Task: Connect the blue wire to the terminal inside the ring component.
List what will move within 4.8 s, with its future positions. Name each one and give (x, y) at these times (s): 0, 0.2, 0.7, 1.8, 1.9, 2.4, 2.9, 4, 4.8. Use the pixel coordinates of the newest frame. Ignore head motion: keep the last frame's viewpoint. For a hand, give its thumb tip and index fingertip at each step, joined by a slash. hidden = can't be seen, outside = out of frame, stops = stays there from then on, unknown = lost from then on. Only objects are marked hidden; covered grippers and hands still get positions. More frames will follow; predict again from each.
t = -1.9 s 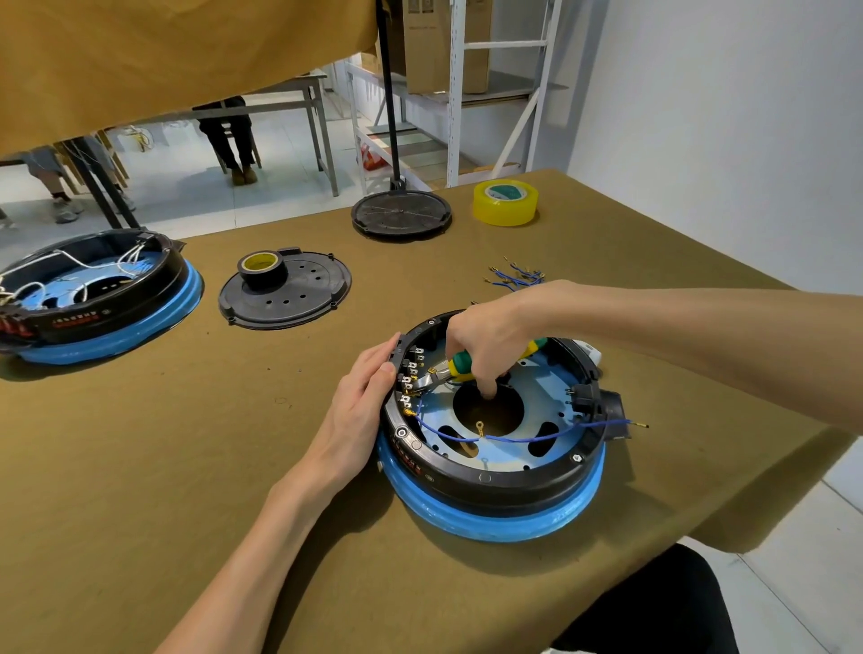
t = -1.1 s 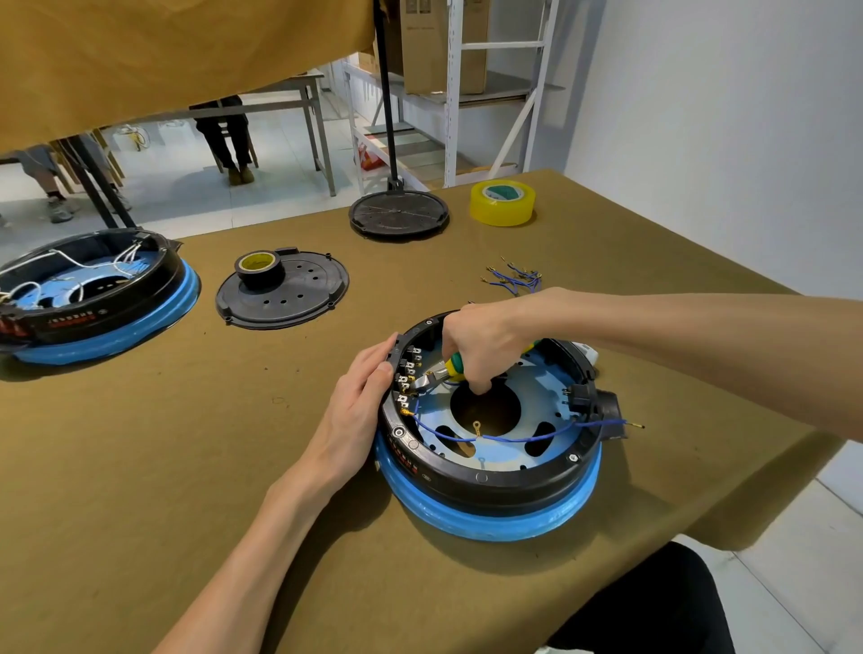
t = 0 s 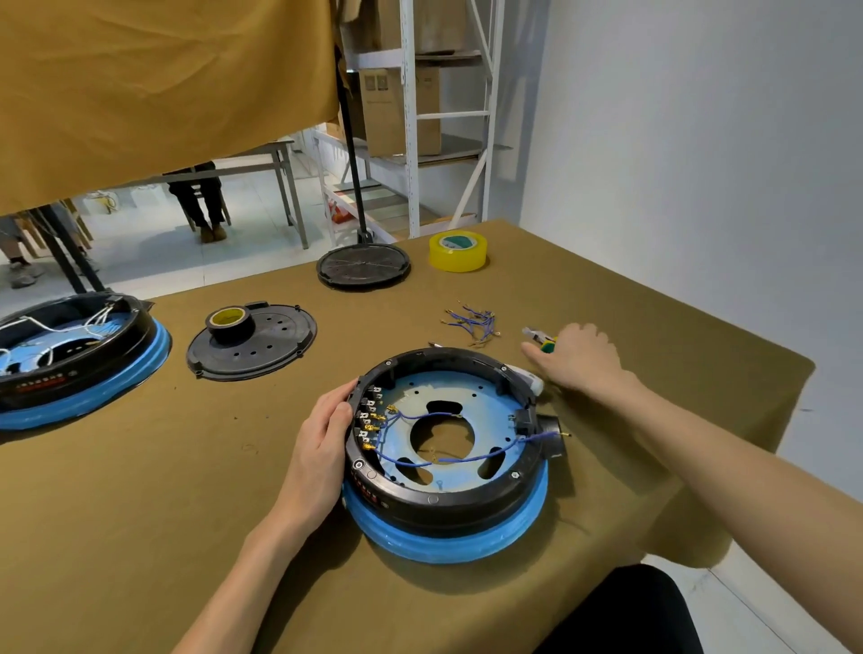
yellow and green cutting pliers: (546, 342) (561, 357) (563, 365) stops
short blue wire with metal ends: (411, 417) (411, 417) hidden hidden hidden (392, 414) (390, 424) stops
right hand: (525, 339)/(573, 340) (528, 345)/(570, 342) (369, 422)/(374, 421) (375, 423)/(371, 430) (378, 420)/(373, 427) (390, 409)/(376, 408) (389, 411)/(387, 412) (391, 417)/(385, 417) (390, 417)/(385, 419)

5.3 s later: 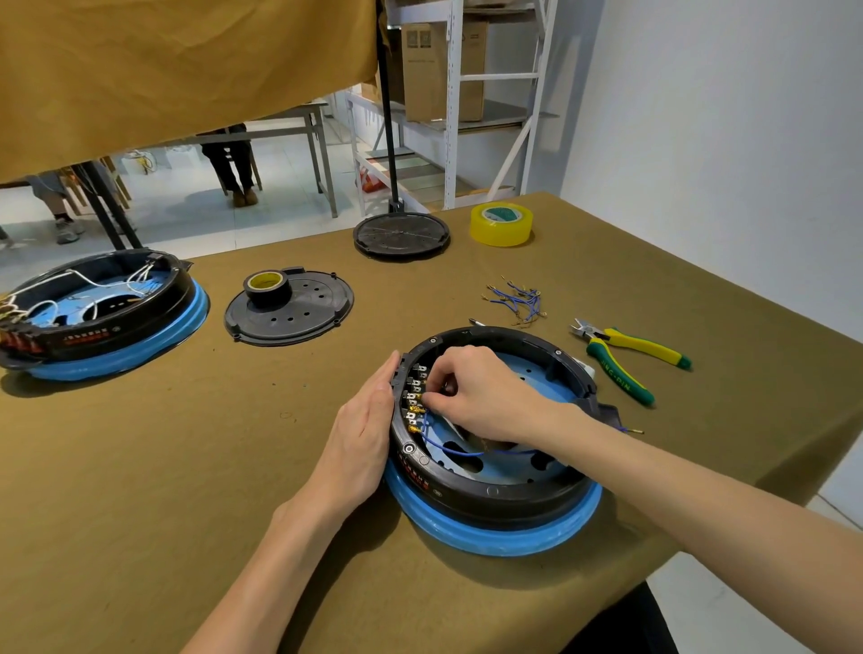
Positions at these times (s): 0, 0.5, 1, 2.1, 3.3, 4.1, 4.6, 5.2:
short blue wire with metal ends: (430, 415) (425, 417) hidden hidden (434, 398) stops
right hand: (421, 391)/(428, 393) (417, 387)/(424, 387) (417, 393)/(422, 397) (429, 403)/(419, 414) (437, 380)/(435, 387) (438, 384)/(435, 384) (433, 381)/(431, 383) (433, 378)/(430, 383)

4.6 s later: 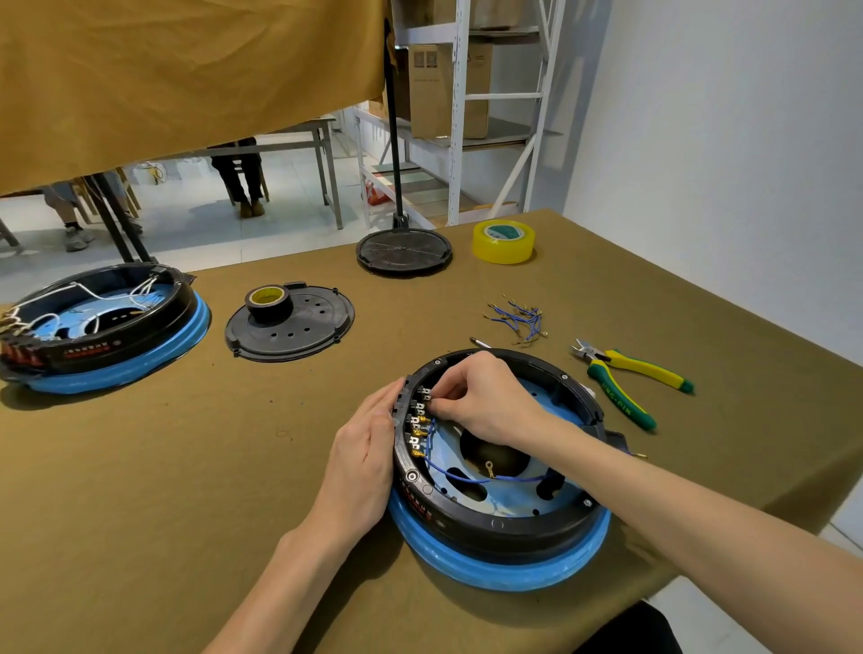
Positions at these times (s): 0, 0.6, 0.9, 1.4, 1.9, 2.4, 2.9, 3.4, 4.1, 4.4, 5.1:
short blue wire with metal ends: (434, 418) (434, 417) (434, 423) (433, 426) (432, 430) hidden hidden hidden (437, 417) (452, 410) hidden
left hand: (386, 400)/(406, 376) (386, 399)/(405, 375) (387, 398)/(405, 375) (385, 399)/(406, 377) (383, 403)/(396, 384) (380, 403)/(398, 383) (382, 405)/(396, 384) (385, 402)/(400, 382) (384, 400)/(400, 380) (386, 395)/(397, 373) (534, 446)/(543, 414)
right hand: (432, 401)/(429, 403) (432, 398)/(428, 403) (430, 404)/(432, 403) (426, 415)/(425, 421) (430, 416)/(436, 406) (423, 426)/(418, 433) (422, 449)/(421, 446) (430, 429)/(435, 429) (435, 393)/(432, 394) (451, 404)/(458, 407) (584, 384)/(575, 379)

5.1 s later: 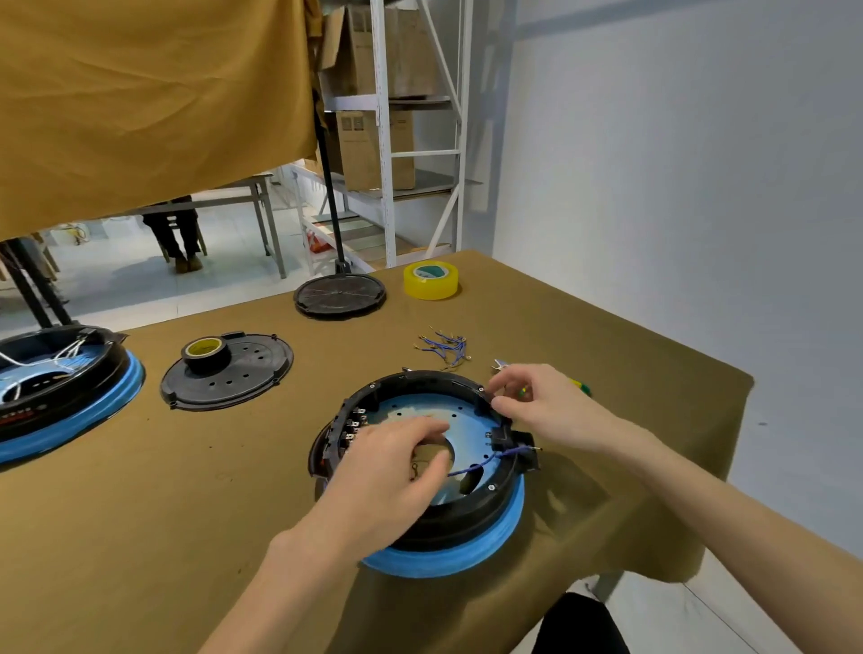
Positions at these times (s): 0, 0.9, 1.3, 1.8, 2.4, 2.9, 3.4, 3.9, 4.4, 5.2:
long blue wire: (461, 471) (445, 446) (441, 452) (435, 494) (477, 437) (478, 436) (481, 437) (445, 472) stops
left hand: (446, 449)/(455, 422) (455, 380)/(475, 369) (452, 388)/(472, 378) (474, 436)/(478, 444) (480, 422)/(483, 434) (477, 431)/(477, 445) (482, 430)/(480, 446) (475, 430)/(477, 443) (481, 429)/(483, 442) (422, 415)/(436, 406)
right hand: (491, 394)/(485, 391) (477, 389)/(465, 391) (478, 388)/(464, 388) (477, 389)/(463, 387) (477, 389)/(465, 385) (479, 388)/(467, 383) (480, 389)/(470, 384) (480, 388)/(473, 387) (494, 413)/(497, 429) (492, 405)/(506, 396)

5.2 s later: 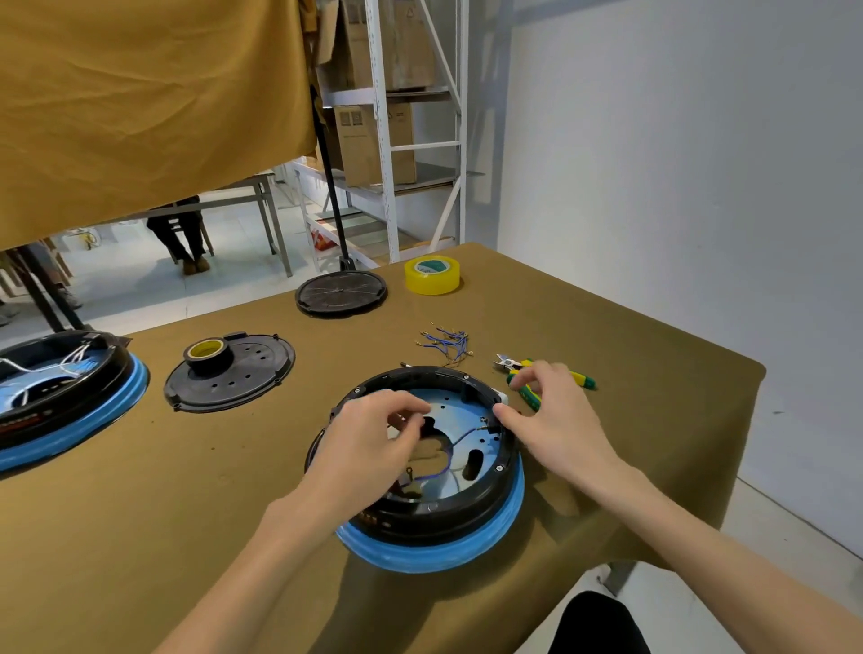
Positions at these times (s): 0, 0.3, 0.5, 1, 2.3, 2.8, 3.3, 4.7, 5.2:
long blue wire: (445, 468) (424, 497) (426, 492) (413, 479) (443, 479) stops
blue wire with yellow connector: hidden hidden hidden hidden hidden hidden hidden (422, 344) (415, 318)
left hand: (417, 414)/(432, 404) (330, 418)/(341, 399) (323, 425)/(332, 403) (328, 424)/(336, 403) (427, 454)/(416, 464) (433, 440)/(425, 449) (400, 421)/(412, 416) (337, 405)/(359, 400) (337, 403)/(359, 398)
right hand: (489, 402)/(503, 393) (411, 484)/(427, 494) (412, 474)/(426, 489) (403, 465)/(420, 457) (430, 435)/(432, 418) (445, 449)/(423, 426) (457, 406)/(445, 403) (436, 338)/(420, 342) (452, 308)/(439, 306)

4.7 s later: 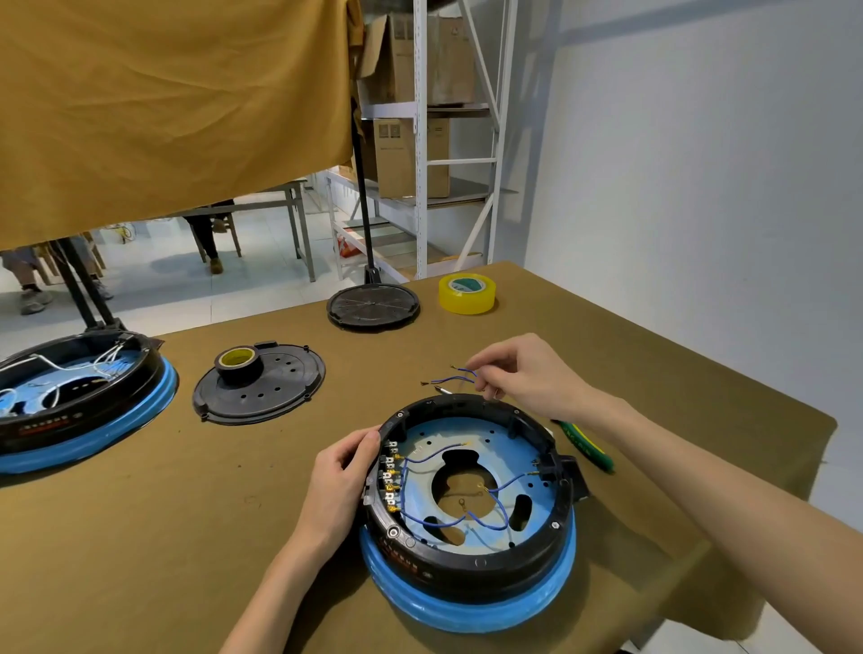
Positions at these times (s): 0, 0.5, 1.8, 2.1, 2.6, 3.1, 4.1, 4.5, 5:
short blue wire with metal ends: (449, 380) (452, 378) (438, 381) (426, 385) (439, 380) (441, 379) (448, 378) stops
blue wire with yellow connector: (468, 371) (465, 344) (417, 436) (434, 435) (463, 433) (491, 431) (408, 503) stops
left hand: (377, 432)/(399, 427) (377, 430)/(399, 426) (404, 438)/(408, 441) (375, 432)/(386, 414) (377, 433)/(391, 420) (378, 431)/(390, 420) (374, 433)/(387, 421) (373, 433)/(389, 421) (362, 431)/(388, 427)
right hand: (484, 366)/(465, 368) (506, 337)/(491, 333) (423, 421)/(418, 424) (430, 380)/(425, 389) (449, 375)/(448, 379) (405, 417)/(408, 431) (405, 499)/(409, 510) stops

